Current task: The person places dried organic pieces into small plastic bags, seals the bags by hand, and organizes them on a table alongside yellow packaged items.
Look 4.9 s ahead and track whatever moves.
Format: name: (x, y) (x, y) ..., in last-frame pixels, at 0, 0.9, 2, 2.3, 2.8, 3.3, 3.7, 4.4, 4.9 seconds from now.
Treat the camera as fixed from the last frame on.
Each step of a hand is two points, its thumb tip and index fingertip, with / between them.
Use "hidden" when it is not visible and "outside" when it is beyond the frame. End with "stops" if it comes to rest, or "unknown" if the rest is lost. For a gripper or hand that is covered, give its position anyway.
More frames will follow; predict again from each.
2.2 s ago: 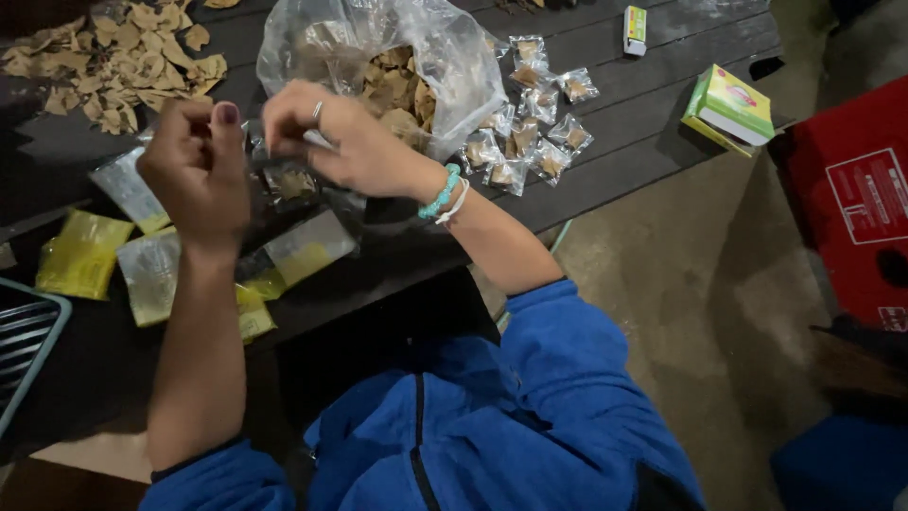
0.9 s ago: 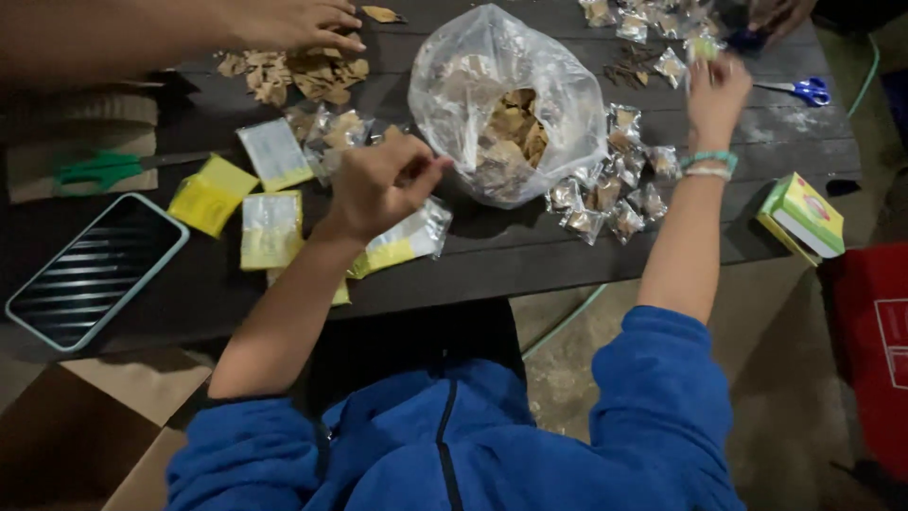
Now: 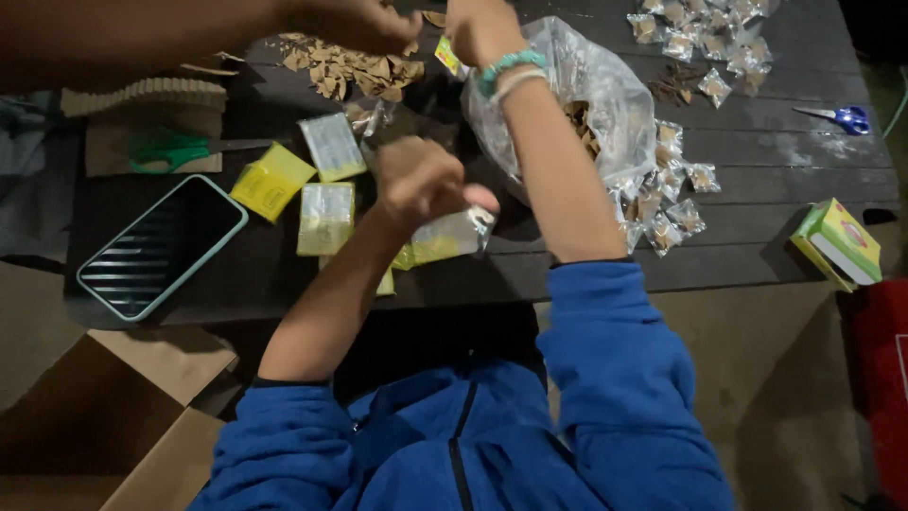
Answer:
small yellow and white box: (450, 57) (449, 91) stops
small clear plastic bag: hidden (406, 134) (474, 136) (480, 142) (484, 151) (480, 144) (470, 139) (475, 139) (473, 132)
left hand: (495, 205)/(452, 181) (356, 107)/(365, 108) (476, 141)/(456, 120) (482, 153)/(459, 120) (488, 158)/(468, 122) (486, 152)/(472, 127) (471, 135)/(466, 125) (477, 139)/(473, 131) (463, 133)/(463, 130)
right hand: (459, 29)/(460, 37) (419, 173)/(417, 164) (503, 130)/(498, 129) (495, 150)/(488, 146) (501, 148)/(495, 146) (489, 153)/(486, 142) (469, 170)/(483, 136) (480, 141)/(495, 125) (481, 138)/(501, 117)

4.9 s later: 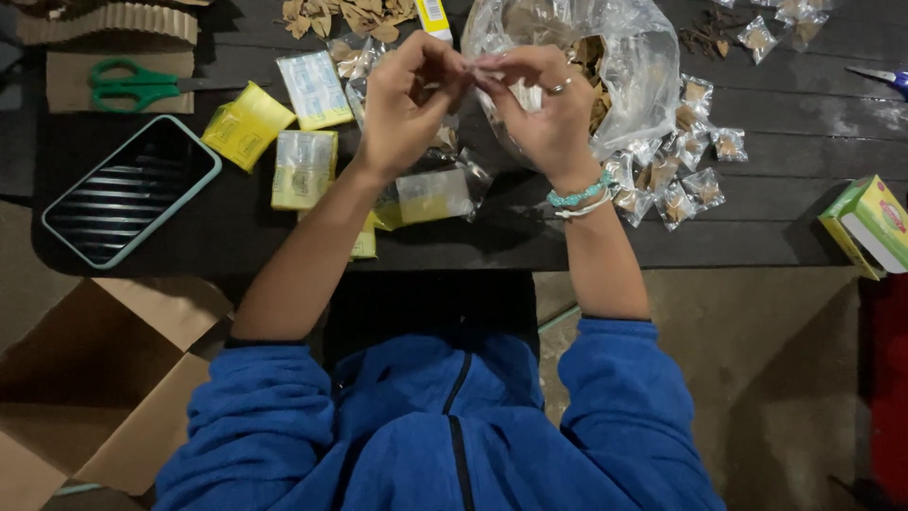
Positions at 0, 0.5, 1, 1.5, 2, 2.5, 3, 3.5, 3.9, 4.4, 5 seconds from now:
small clear plastic bag: (471, 74) (479, 89) (477, 97) (475, 98) (473, 98) (474, 95) (475, 102) (476, 96) (466, 96) (464, 97) (433, 82)
left hand: (461, 75)/(460, 71) (466, 78)/(472, 61) (448, 87)/(468, 80) (472, 86)/(473, 75) (471, 81)/(471, 74) (472, 86)/(469, 80) (470, 93)/(467, 93) (454, 83)/(464, 83) (451, 72)/(459, 74) (460, 88)/(462, 84) (408, 43)/(406, 54)
right hand: (482, 82)/(504, 57) (494, 79)/(488, 70) (508, 91)/(486, 81) (482, 93)/(482, 73) (481, 92)/(480, 77) (480, 96)/(479, 83) (483, 93)/(480, 92) (501, 78)/(497, 85) (482, 80)/(480, 65) (470, 90)/(468, 86) (462, 81)/(457, 79)

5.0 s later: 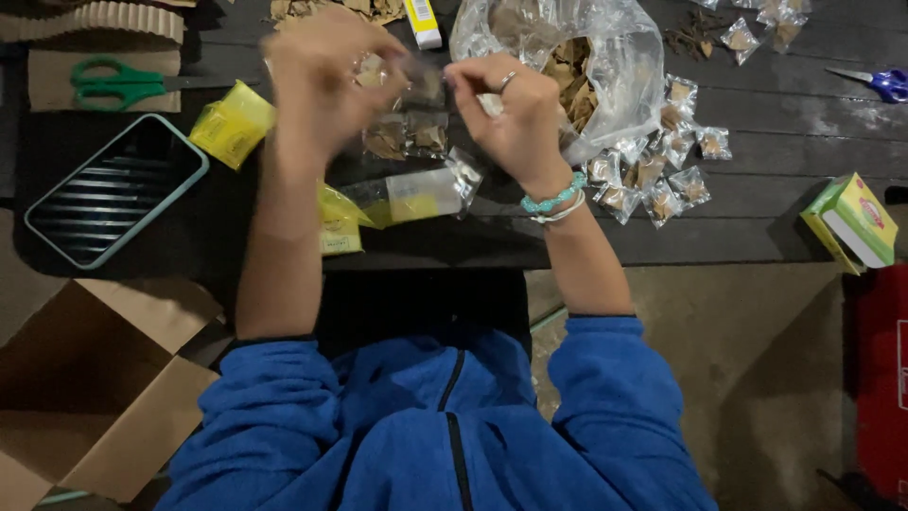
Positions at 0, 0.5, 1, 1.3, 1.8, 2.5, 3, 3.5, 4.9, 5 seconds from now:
pile of dried leaves: (348, 9) (348, 9) (348, 9) (348, 9) outside outside outside outside outside outside
small clear plastic bag: (424, 81) (377, 74) (349, 74) hidden hidden hidden hidden hidden hidden hidden
left hand: (399, 42)/(397, 53) (332, 87)/(331, 82) (329, 91)/(311, 91) (286, 8)/outside (331, 19)/outside (378, 16)/outside outside outside outside outside
right hand: (453, 80)/(448, 77) (419, 80)/(395, 53) (381, 110)/(385, 93) (416, 23)/(401, 4) (430, 66)/(421, 23) (426, 86)/(411, 46) (426, 91)/(413, 54) (424, 93)/(412, 60) (424, 105)/(411, 76) (424, 106)/(412, 78)

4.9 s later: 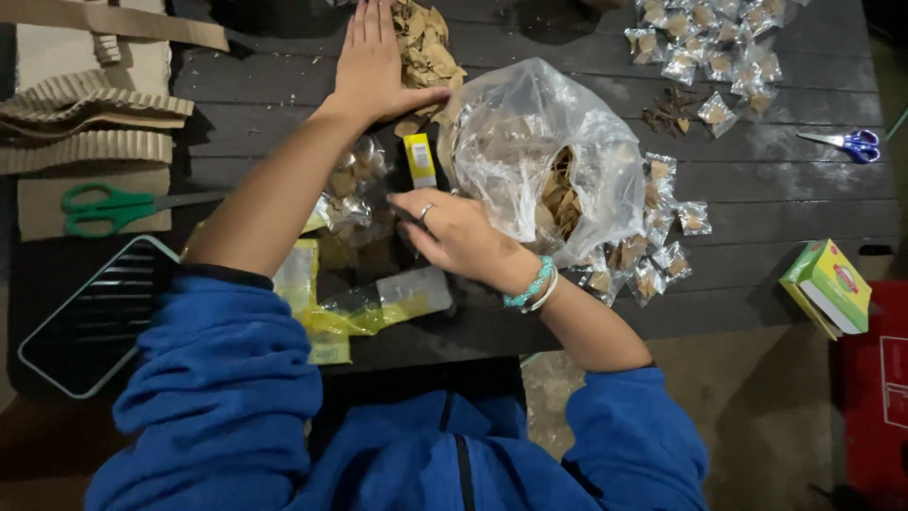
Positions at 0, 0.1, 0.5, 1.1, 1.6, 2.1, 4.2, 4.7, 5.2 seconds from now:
pile of dried leaves: (424, 50) (435, 44) (470, 19) (487, 7) (477, 15) (486, 19) (461, 45) hidden hidden
bunch of clear sachets with leaf pieces: (357, 199) (357, 199) (357, 199) (357, 199) (357, 199) (357, 199) (361, 224) (382, 244) (371, 218)
left hand: (448, 94)/outside (457, 85)/outside (489, 59)/outside (467, 82)/outside (418, 133)/(409, 41) (479, 81)/outside unknown
right hand: (405, 224)/(391, 200) (405, 226)/(392, 201) (412, 224)/(395, 201) (406, 226)/(395, 202) (405, 230)/(393, 207) (405, 233)/(393, 209) (376, 209)/(372, 175) (387, 214)/(370, 181) (399, 209)/(390, 161)

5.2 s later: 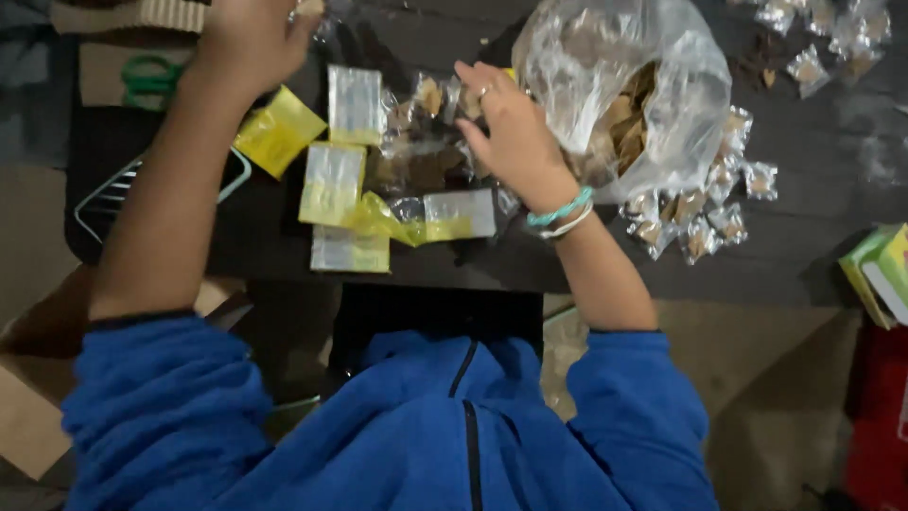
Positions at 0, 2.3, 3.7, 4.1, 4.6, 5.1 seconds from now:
bunch of clear sachets with leaf pieces: (430, 128) (379, 23) (401, 13) stops
small clear plastic bag: hidden hidden (506, 207) (507, 124) (520, 132) (505, 142)
left hand: (313, 19)/(292, 7) (314, 30)/(325, 27) (495, 159)/(515, 136) (484, 124)/(501, 113) (489, 162)/(505, 51) (487, 152)/(508, 138)
right hand: (461, 120)/(461, 64) (446, 93)/(406, 40) (518, 224)/(504, 205) (493, 150)/(538, 72) (536, 124)/(543, 86) (508, 141)/(513, 119)

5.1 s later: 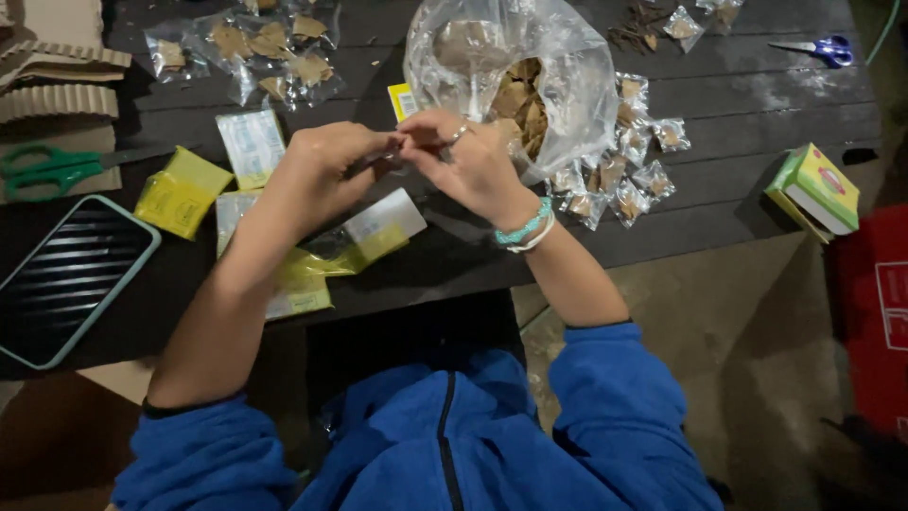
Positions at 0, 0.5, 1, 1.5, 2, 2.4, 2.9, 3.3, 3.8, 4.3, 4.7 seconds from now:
small clear plastic bag: (399, 148) (400, 165) (395, 155) (398, 152) (393, 149) (369, 127) (367, 128) (364, 128) (370, 127) (361, 131) (355, 148)
dried leaf piece: hidden hidden hidden hidden hidden hidden (531, 37) (531, 45) (526, 47) (448, 71) (364, 96)
left hand: (386, 163)/(401, 143) (389, 180)/(395, 170) (395, 170)/(390, 171) (398, 168)/(386, 161) (397, 167)/(382, 158) (374, 137)/(369, 126) (351, 131)/(374, 107) (339, 124)/(368, 103) (332, 141)/(383, 130) (365, 124)/(374, 119) (351, 118)/(365, 129)
right hand: (399, 145)/(397, 123) (430, 133)/(434, 118) (527, 45)/(527, 62) (511, 53)/(469, 17) (507, 33)/(504, 31) (532, 35)/(528, 20) (548, 29)/(552, 24) (561, 36)/(562, 24) (548, 43)/(548, 45) (563, 93)/(495, 75) (368, 137)/(373, 138)

